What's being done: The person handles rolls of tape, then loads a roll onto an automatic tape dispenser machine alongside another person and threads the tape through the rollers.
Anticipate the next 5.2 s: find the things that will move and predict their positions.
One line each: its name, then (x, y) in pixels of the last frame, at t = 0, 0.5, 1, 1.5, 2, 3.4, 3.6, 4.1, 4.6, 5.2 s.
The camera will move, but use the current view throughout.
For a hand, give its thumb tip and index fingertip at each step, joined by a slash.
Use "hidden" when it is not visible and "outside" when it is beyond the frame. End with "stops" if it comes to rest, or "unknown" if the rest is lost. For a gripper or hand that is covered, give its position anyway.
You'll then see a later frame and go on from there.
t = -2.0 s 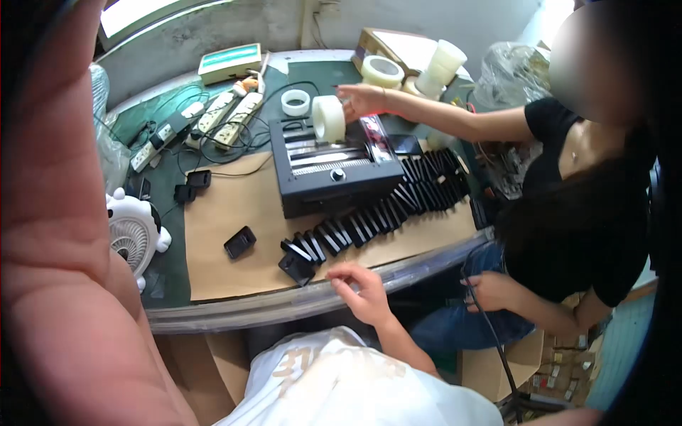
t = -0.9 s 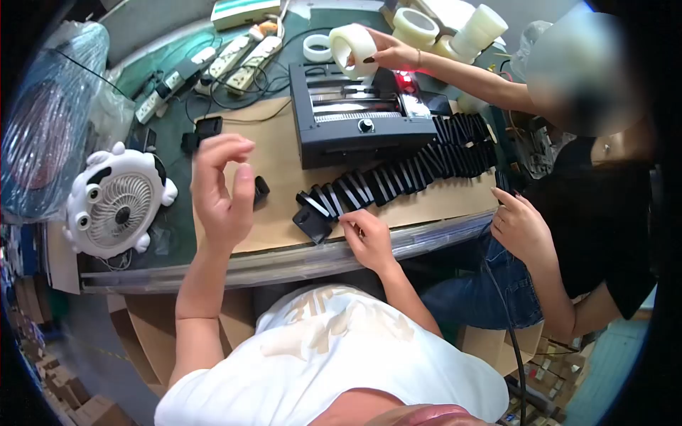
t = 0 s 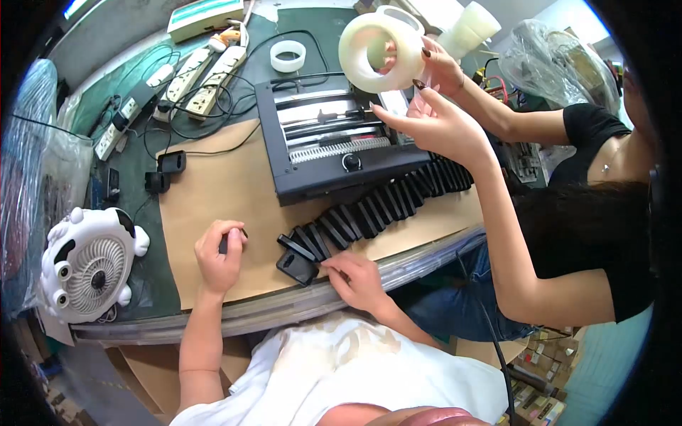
roll of clear tape: (380, 52) (380, 52) (380, 52) (380, 52) (380, 52) (380, 52) (380, 52) (335, 80) (338, 84) (339, 87)
left hand: (234, 229)/(238, 228) (236, 228)/(241, 225) (236, 226)/(242, 224) (239, 230)/(244, 227) (235, 230)/(239, 228) (247, 206)/(252, 197) (288, 138)/(295, 127) (319, 111)/(333, 104) (331, 127)/(337, 115) (334, 133)/(335, 119)
right hand: (333, 270)/(329, 265) (333, 270)/(329, 265) (332, 270)/(327, 265) (331, 270)/(326, 264) (330, 270)/(325, 264) (393, 211)/(390, 200) (376, 174)/(371, 160) (356, 107)/(367, 102) stops

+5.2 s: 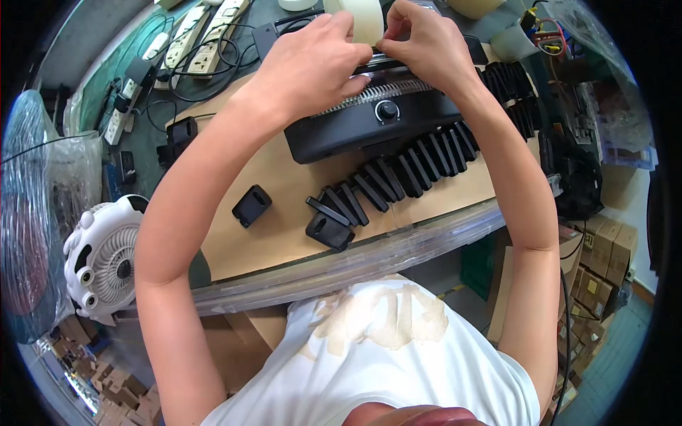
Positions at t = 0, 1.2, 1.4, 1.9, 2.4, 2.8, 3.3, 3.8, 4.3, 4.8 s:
roll of clear tape: (360, 17) (371, 28) (367, 27) (365, 31) (365, 30) (368, 38) (367, 42) (370, 43) (374, 45) hidden
left hand: (361, 75)/(360, 56) (360, 73)/(368, 56) (362, 68)/(363, 49) (350, 53)/(336, 40) (363, 48)/(342, 45) (360, 53)/(344, 51) (359, 54)/(339, 61) (362, 69)/(366, 59) (361, 77)/(364, 70) (362, 78)/(369, 71)
right hand: (388, 41)/(401, 32) (390, 47)/(397, 31) (393, 48)/(398, 33) (394, 54)/(398, 38) (391, 52)/(397, 35) (393, 51)/(400, 34) (388, 50)/(401, 34) stops

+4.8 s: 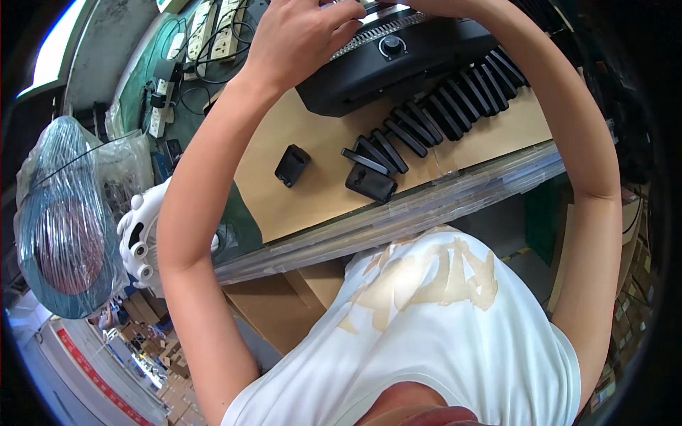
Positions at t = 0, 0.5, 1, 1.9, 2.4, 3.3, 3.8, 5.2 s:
left hand: (353, 20)/(355, 11) (359, 18)/(363, 9) outside outside (376, 16)/outside (368, 18)/outside (370, 15)/outside (365, 15)/outside
right hand: outside outside outside/(406, 2) (501, 72)/(494, 73) (487, 79)/(483, 81) outside outside outside

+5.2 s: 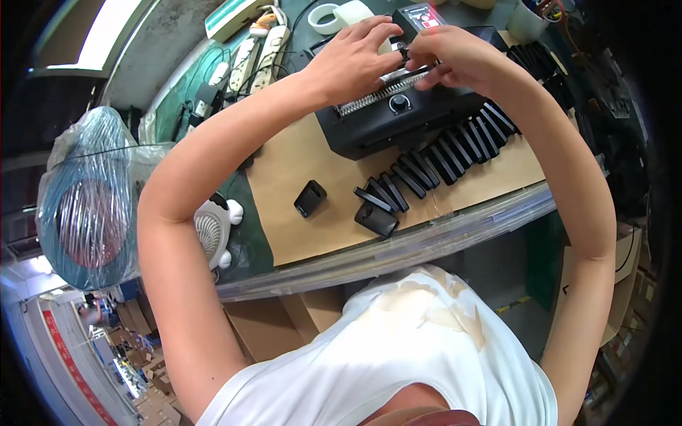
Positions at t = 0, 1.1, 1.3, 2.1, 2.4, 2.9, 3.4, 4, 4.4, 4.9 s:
roll of clear tape: (357, 17) (350, 27) (353, 25) (359, 23) (357, 23) (360, 25) (362, 27) (361, 28) (360, 23) (366, 30)
left hand: (381, 76)/(386, 63) (338, 97)/(334, 91) (361, 92)/(359, 86) (383, 79)/(376, 69) (385, 83)/(376, 69) (382, 77)/(378, 65) (378, 80)/(373, 69) (379, 78)/(377, 69) (370, 52)/(357, 40) (376, 20)/(352, 5)
right hand: (409, 43)/(413, 57) (404, 76)/(389, 80) (404, 78)/(390, 80) (401, 71)/(392, 65) (403, 72)/(395, 63) (403, 73)/(396, 61) (396, 73)/(393, 65) (404, 77)/(398, 71) (405, 79)/(403, 74) (409, 80)/(402, 77)

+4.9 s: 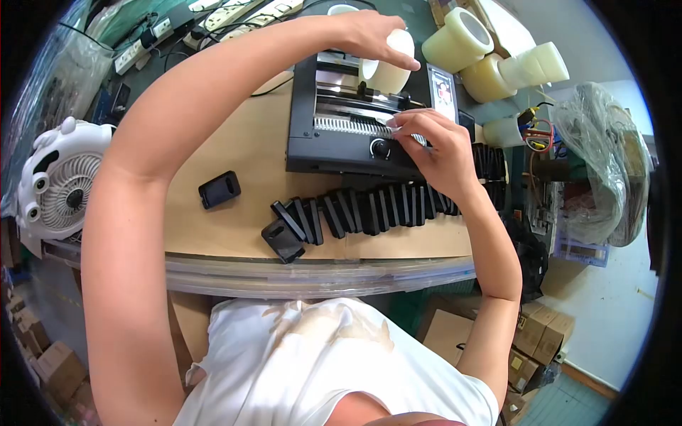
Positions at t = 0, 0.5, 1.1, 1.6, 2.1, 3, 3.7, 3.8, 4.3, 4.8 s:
left hand: (410, 63)/(396, 33) (408, 79)/(415, 23) (365, 124)/(387, 120) (368, 118)/(398, 107) (359, 109)/(380, 112) (210, 267)/(219, 263) stops
right hand: (406, 135)/(405, 131) (403, 143)/(401, 136) (396, 152)/(396, 131) (403, 148)/(402, 128) (404, 146)/(400, 134) (391, 130)/(390, 124) (388, 133)/(388, 124) (387, 134)/(388, 125) (388, 132)/(388, 122) (398, 133)/(395, 130)

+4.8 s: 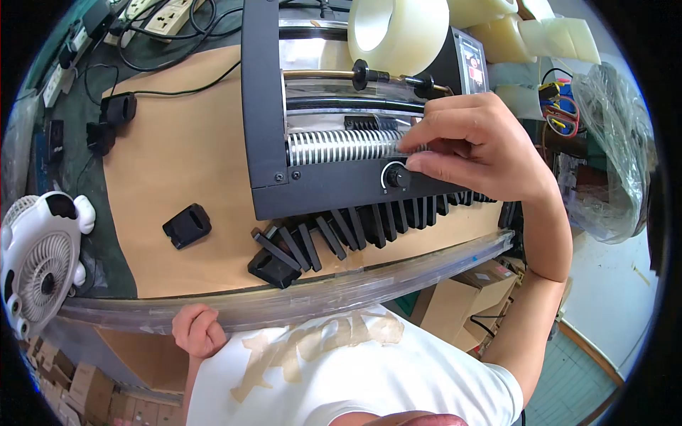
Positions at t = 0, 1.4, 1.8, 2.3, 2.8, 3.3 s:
right hand: (423, 153)/(419, 146) (414, 149)/(409, 131) (414, 144)/(415, 135) (417, 133)/(420, 125) (424, 138)/(420, 116) (440, 156)/(408, 147)

